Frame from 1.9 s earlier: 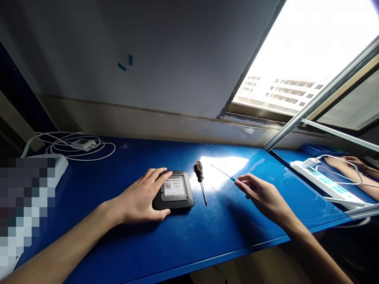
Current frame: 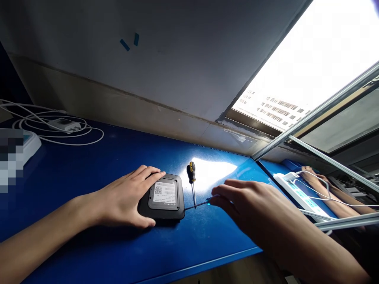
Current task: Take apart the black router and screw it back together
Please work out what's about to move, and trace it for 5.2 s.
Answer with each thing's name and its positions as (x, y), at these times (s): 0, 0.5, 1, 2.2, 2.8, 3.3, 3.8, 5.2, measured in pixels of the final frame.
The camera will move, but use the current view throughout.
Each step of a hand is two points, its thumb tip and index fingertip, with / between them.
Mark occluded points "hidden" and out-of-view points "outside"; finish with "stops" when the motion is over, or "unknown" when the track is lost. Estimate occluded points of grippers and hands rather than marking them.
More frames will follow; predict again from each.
screwdriver with clear blue handle: (208, 202) (213, 199) (213, 213) (214, 185) (214, 185) (212, 187) (220, 189) (220, 191)
black router body with green circuit board: (164, 218) (164, 218) (164, 218) (171, 213) (170, 213) (168, 213) (169, 215) (168, 216)
left hand: (151, 220)/(167, 175) (151, 221)/(166, 175) (145, 214)/(164, 175) (137, 211)/(163, 174) (137, 211)/(163, 173) (136, 213)/(161, 172) (141, 213)/(162, 173) (151, 226)/(163, 174)
right hand: (210, 198)/(211, 204) (215, 197)/(213, 204) (217, 212)/(212, 216) (216, 183)/(213, 188) (216, 183)/(213, 189) (214, 185)/(207, 187) (221, 192)/(217, 192) (168, 158)/(173, 175)

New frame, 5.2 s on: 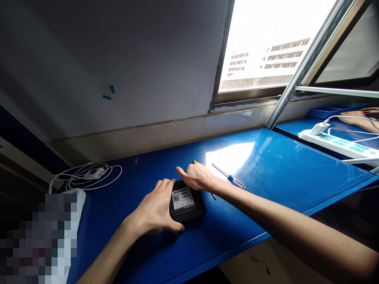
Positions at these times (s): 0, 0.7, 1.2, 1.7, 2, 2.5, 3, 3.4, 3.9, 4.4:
black router cover with label: (184, 200) (183, 200) (188, 191) (180, 163) (166, 177) (170, 173) (183, 205) (182, 212) (180, 212) (184, 211)
black router body with green circuit board: (187, 217) (185, 219) (174, 207) (149, 229) (148, 230) (148, 231) (138, 235) (129, 223) (129, 218) (128, 219)
left hand: (182, 229)/(178, 182) (177, 233)/(178, 181) (174, 230)/(157, 171) (144, 251)/(122, 200) (144, 251)/(121, 201) (145, 254)/(124, 201) (130, 262)/(122, 203) (119, 249)/(122, 194) (121, 247)/(121, 191) (129, 246)/(121, 195)
right hand: (175, 168)/(187, 179) (196, 229)/(186, 174) (197, 209)/(191, 166) (176, 178)/(173, 149) (156, 193)/(153, 174) (161, 192)/(159, 166) (186, 235)/(163, 189) (181, 247)/(163, 201) (180, 227)/(172, 193) (199, 189)/(197, 184)

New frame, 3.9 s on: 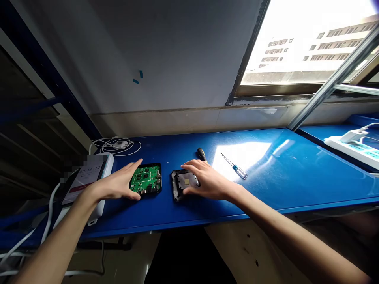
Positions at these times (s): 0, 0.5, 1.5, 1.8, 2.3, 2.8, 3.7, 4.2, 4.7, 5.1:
black and yellow screwdriver: (202, 156) (202, 156) (210, 145) (202, 150) (200, 150) (197, 151) (196, 153) (199, 155) (197, 154) (201, 154)
left hand: (139, 196)/(141, 159) (145, 196)/(141, 162) (184, 201)/(182, 167) stops
right hand: (184, 192)/(181, 167) (205, 168)/(203, 165) (210, 141)/(215, 125) (201, 148)/(204, 132) (201, 149)/(203, 132) (194, 151)/(196, 138) (198, 146)/(196, 138) (203, 146)/(198, 140) (203, 146)/(199, 138) (208, 145)/(201, 136)

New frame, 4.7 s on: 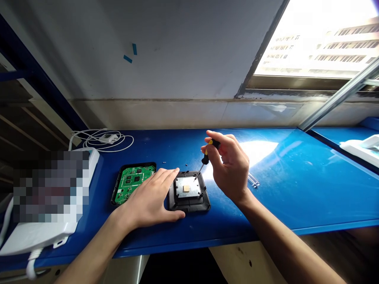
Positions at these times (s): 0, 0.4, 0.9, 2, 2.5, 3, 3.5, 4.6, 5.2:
black and yellow screwdriver: (205, 159) (211, 159) (207, 159) (209, 157) (222, 156) (218, 154) (220, 161) (213, 176) (216, 170)
right hand: (212, 147)/(208, 136) (219, 146)/(211, 135) (212, 149)/(211, 136) (210, 149)/(213, 130) (221, 148)/(229, 130) (225, 151)/(228, 138) (226, 154)/(235, 133) (216, 172)/(212, 155) (224, 160)/(215, 148)

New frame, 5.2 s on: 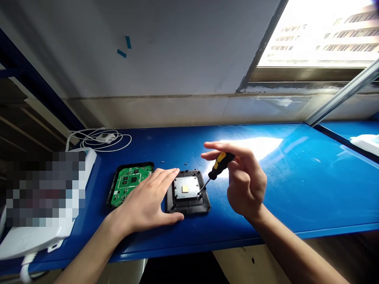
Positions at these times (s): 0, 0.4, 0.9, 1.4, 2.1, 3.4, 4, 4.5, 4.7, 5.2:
black and yellow screwdriver: (215, 171) (214, 172) (215, 171) (217, 170) (216, 167) hidden hidden (212, 144) (183, 154) (177, 162)
right hand: (223, 160)/(214, 147) (217, 162)/(216, 148) (221, 163)/(220, 148) (228, 160)/(222, 142) (222, 159)/(220, 139) (198, 193)/(203, 194) (202, 174)/(202, 175) (212, 131)/(211, 110) (188, 144)/(188, 128) (181, 155)/(181, 142)

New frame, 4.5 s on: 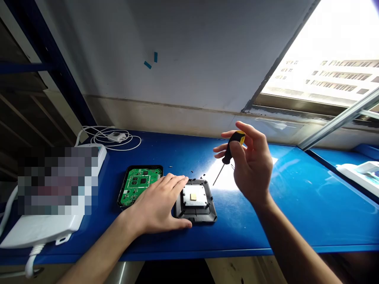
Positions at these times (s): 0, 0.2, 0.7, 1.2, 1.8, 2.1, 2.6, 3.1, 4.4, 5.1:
black and yellow screwdriver: (228, 156) (205, 162) (196, 169) (196, 171) (194, 175) (195, 175) (197, 174) (192, 173) (195, 173) (195, 174)
left hand: (190, 224)/(190, 180) (190, 224)/(189, 180) (191, 226)/(188, 182) (191, 225)/(187, 181) (191, 225)/(187, 180) (191, 226)/(187, 180) (192, 226)/(187, 179) (191, 225)/(186, 188) (191, 225)/(188, 183) (190, 225)/(189, 184)
right hand: (229, 145)/(231, 128) (210, 154)/(214, 140) (200, 163)/(203, 151) (201, 166)/(204, 154) (203, 171)/(201, 158) (198, 171)/(203, 157) (201, 169)/(205, 155) (190, 172)/(195, 157) (197, 167)/(193, 156) (203, 166)/(197, 154)

